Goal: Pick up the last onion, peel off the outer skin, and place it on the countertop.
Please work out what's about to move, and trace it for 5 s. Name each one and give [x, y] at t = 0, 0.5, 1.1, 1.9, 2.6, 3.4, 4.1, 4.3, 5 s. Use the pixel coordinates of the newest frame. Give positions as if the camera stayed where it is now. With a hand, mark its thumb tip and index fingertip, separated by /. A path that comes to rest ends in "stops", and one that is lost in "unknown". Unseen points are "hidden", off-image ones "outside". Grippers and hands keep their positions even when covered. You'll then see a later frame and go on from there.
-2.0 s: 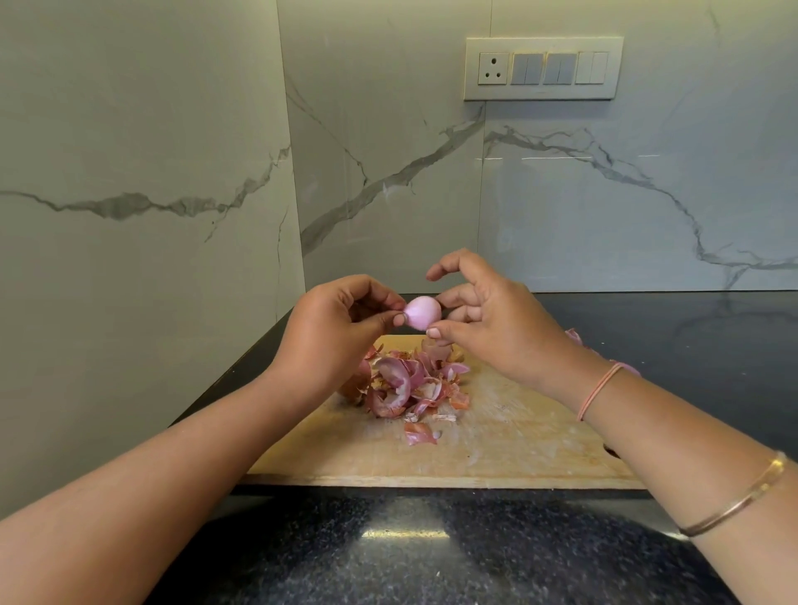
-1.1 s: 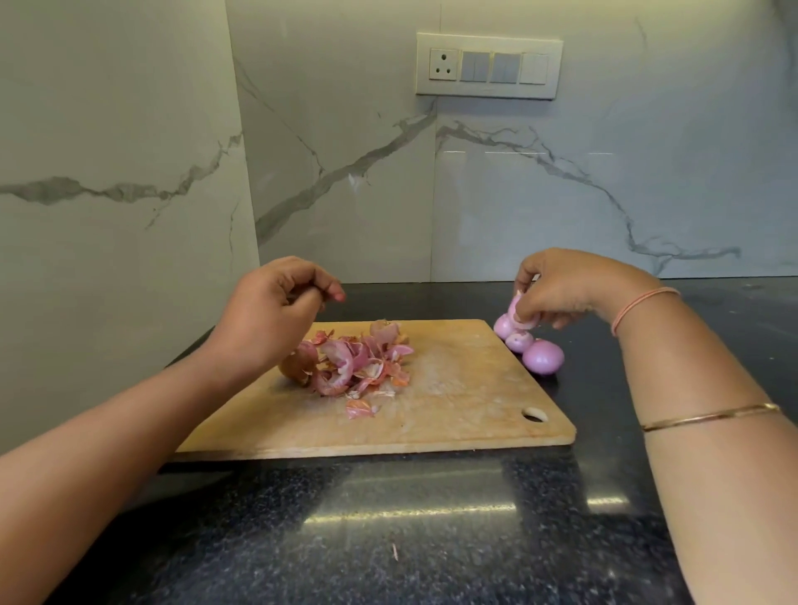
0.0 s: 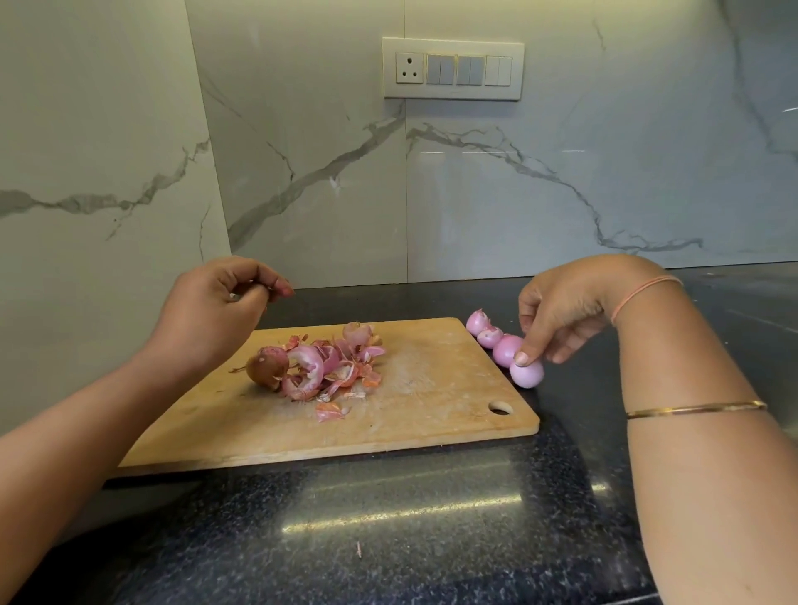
small orange-pink onion: [268, 367] [268, 367] [268, 367] [268, 367] [268, 367] [296, 298] [299, 284] [307, 290] [305, 280]
pile of onion skins: [328, 365] [328, 365] [322, 376] [346, 358] [318, 369] stops
left hand: [256, 283]/[292, 289] [256, 275]/[287, 282] [255, 302]/[283, 309] [293, 323]/[311, 324] [290, 323]/[303, 324] [293, 290]/[308, 278] [290, 283]/[291, 279] [298, 290]/[302, 284] [285, 275]/[292, 271]
right hand: [521, 367]/[525, 346] [463, 290]/[494, 295] [257, 388]/[287, 340] [395, 304]/[372, 304] [334, 339]/[317, 312] [295, 310]/[291, 269] [285, 309]/[293, 267] [283, 307]/[308, 280] [289, 300]/[301, 257]

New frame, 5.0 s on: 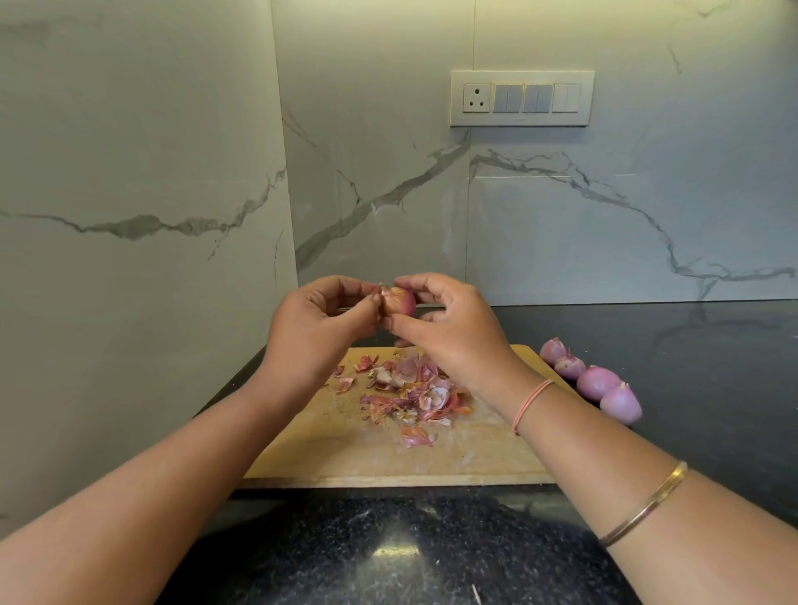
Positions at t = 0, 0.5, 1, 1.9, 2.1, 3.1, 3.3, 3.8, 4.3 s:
left hand: [376, 297]/[385, 293] [355, 296]/[364, 293] [389, 312]/[384, 314] [367, 314]/[381, 309] [382, 303]/[385, 303] [378, 302]/[374, 309] [378, 308]/[372, 313] [375, 311]/[370, 317] [379, 302]/[379, 308]
right hand: [377, 322]/[388, 280] [374, 336]/[388, 292] [374, 335]/[389, 302] [374, 335]/[391, 295] [376, 329]/[395, 295] [386, 319]/[389, 283] [389, 320]/[388, 286] [382, 327]/[384, 281] [384, 321]/[392, 287]

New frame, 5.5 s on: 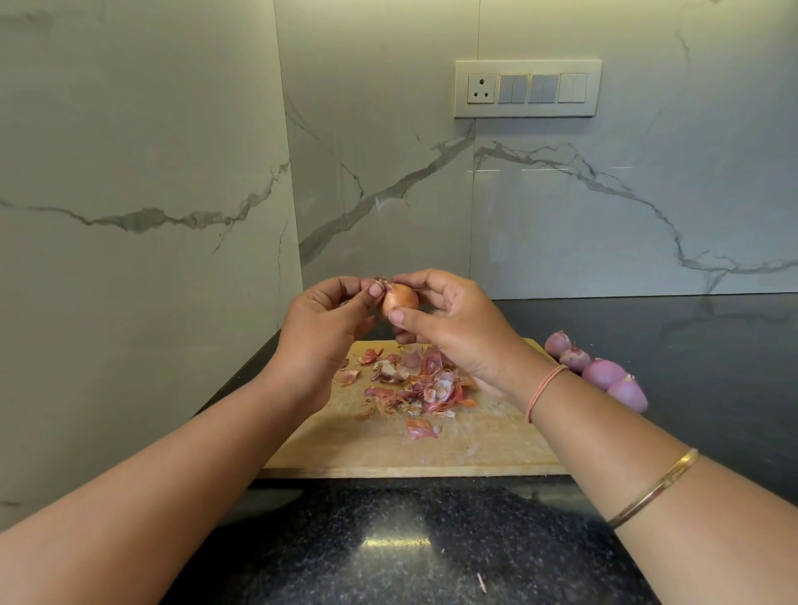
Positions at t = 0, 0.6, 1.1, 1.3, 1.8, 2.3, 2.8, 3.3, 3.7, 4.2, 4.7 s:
small orange-pink onion: [399, 302] [397, 306] [413, 305] [410, 309] [405, 308] [403, 310] [402, 313] [404, 307] [416, 298] [407, 311] [401, 312]
left hand: [379, 287]/[388, 288] [355, 278]/[366, 280] [402, 297]/[400, 294] [387, 300]/[392, 302] [373, 307]/[385, 298] [388, 306]/[390, 311] [373, 301]/[379, 306] [361, 309]/[367, 314] [364, 321]/[376, 313] [396, 307]/[399, 301] [381, 305]/[392, 307]
right hand: [386, 318]/[385, 285] [397, 316]/[382, 292] [393, 330]/[384, 297] [392, 327]/[385, 296] [402, 329]/[391, 294] [390, 331]/[383, 293] [400, 331]/[390, 295] [401, 317]/[386, 289] [405, 309]/[399, 279] [400, 326]/[392, 295] [395, 325]/[386, 298]

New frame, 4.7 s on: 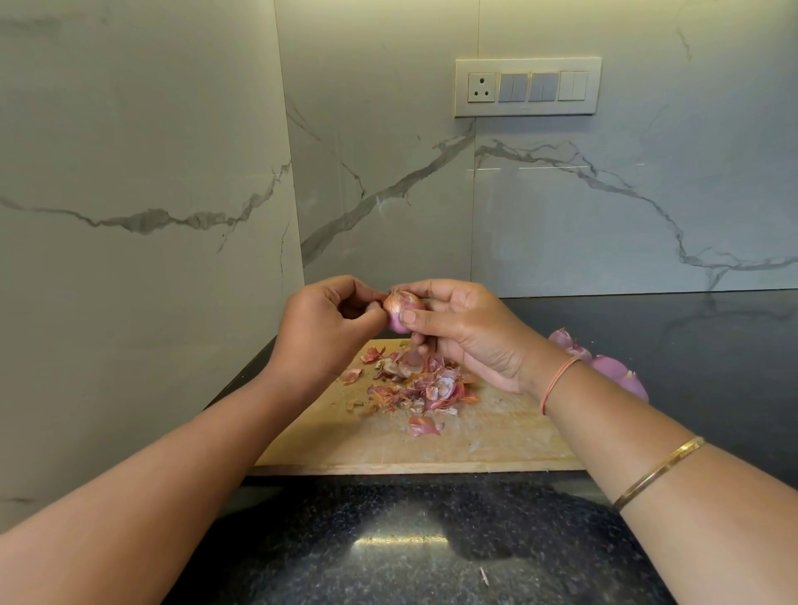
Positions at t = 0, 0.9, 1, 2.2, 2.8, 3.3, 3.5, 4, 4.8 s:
small orange-pink onion: [403, 311] [425, 303] [424, 301] [424, 308] [420, 313] [426, 306] [425, 312] [427, 309] [414, 299]
left hand: [383, 304]/[393, 306] [422, 316]/[423, 287] [418, 314]/[418, 293] [420, 320]/[432, 288] [432, 334]/[419, 302] [427, 324]/[400, 320] [428, 336]/[422, 300] [423, 330]/[423, 300] [404, 308]/[395, 297]
right hand: [397, 323]/[388, 296] [426, 266]/[412, 310] [425, 265]/[411, 309] [423, 264]/[408, 308] [415, 267]/[421, 319] [418, 263]/[411, 309] [412, 268]/[413, 315] [418, 267]/[414, 306] [402, 287]/[406, 292]

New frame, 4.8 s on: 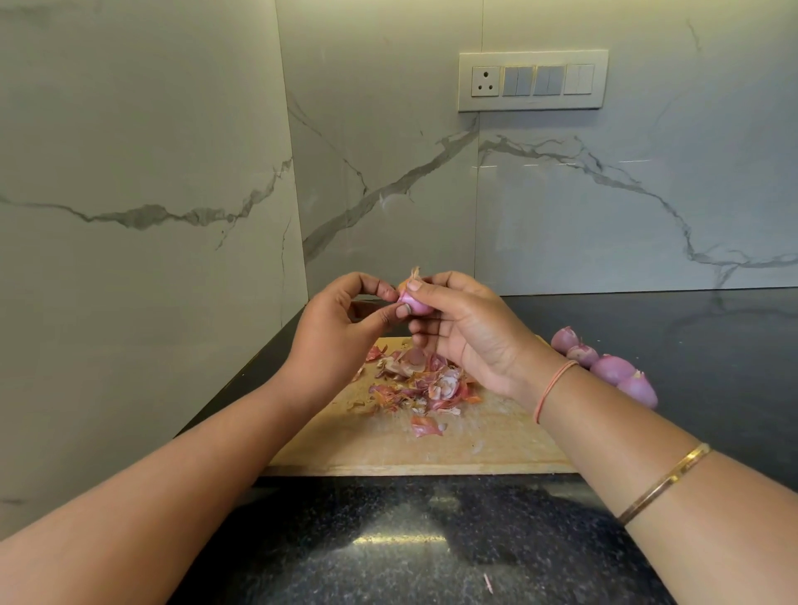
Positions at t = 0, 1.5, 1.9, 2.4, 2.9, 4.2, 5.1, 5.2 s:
left hand: [406, 305]/[397, 294] [413, 310]/[403, 275] [407, 307]/[399, 286] [412, 303]/[400, 283] [404, 301]/[383, 288] [391, 304]/[399, 302] [383, 302]/[386, 305] [393, 308]/[397, 301]
right hand: [404, 285]/[408, 289] [407, 286]/[406, 297] [413, 276]/[398, 302] [414, 271]/[411, 305] [409, 292]/[398, 284] [399, 321]/[392, 283] [403, 297]/[402, 282] [411, 288]/[407, 281]

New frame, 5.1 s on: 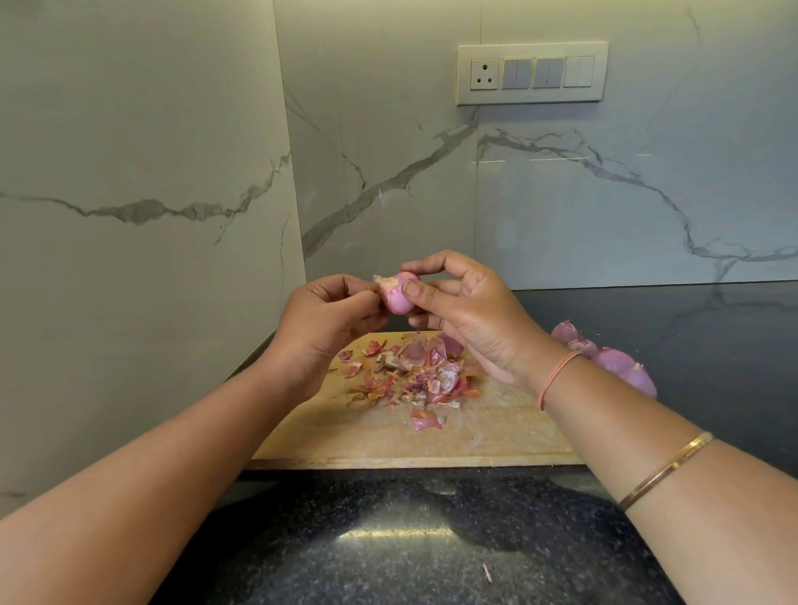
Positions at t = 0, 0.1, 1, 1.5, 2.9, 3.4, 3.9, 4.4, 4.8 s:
small orange-pink onion: [400, 293] [407, 290] [416, 292] [417, 291] [419, 290] [417, 292] [417, 287] [405, 301] [402, 299]
left hand: [382, 296]/[385, 299] [392, 302]/[396, 294] [410, 312]/[415, 274] [409, 310]/[411, 286] [399, 307]/[414, 292] [397, 305]/[405, 288] [395, 303]/[398, 299] [391, 292]/[370, 281] [382, 284]/[356, 276]
right hand: [402, 291]/[401, 276] [410, 282]/[406, 274] [420, 263]/[408, 284] [419, 263]/[408, 283] [421, 264]/[412, 288] [420, 266]/[413, 287] [423, 266]/[411, 281] [402, 292]/[400, 280] [405, 289]/[399, 283]

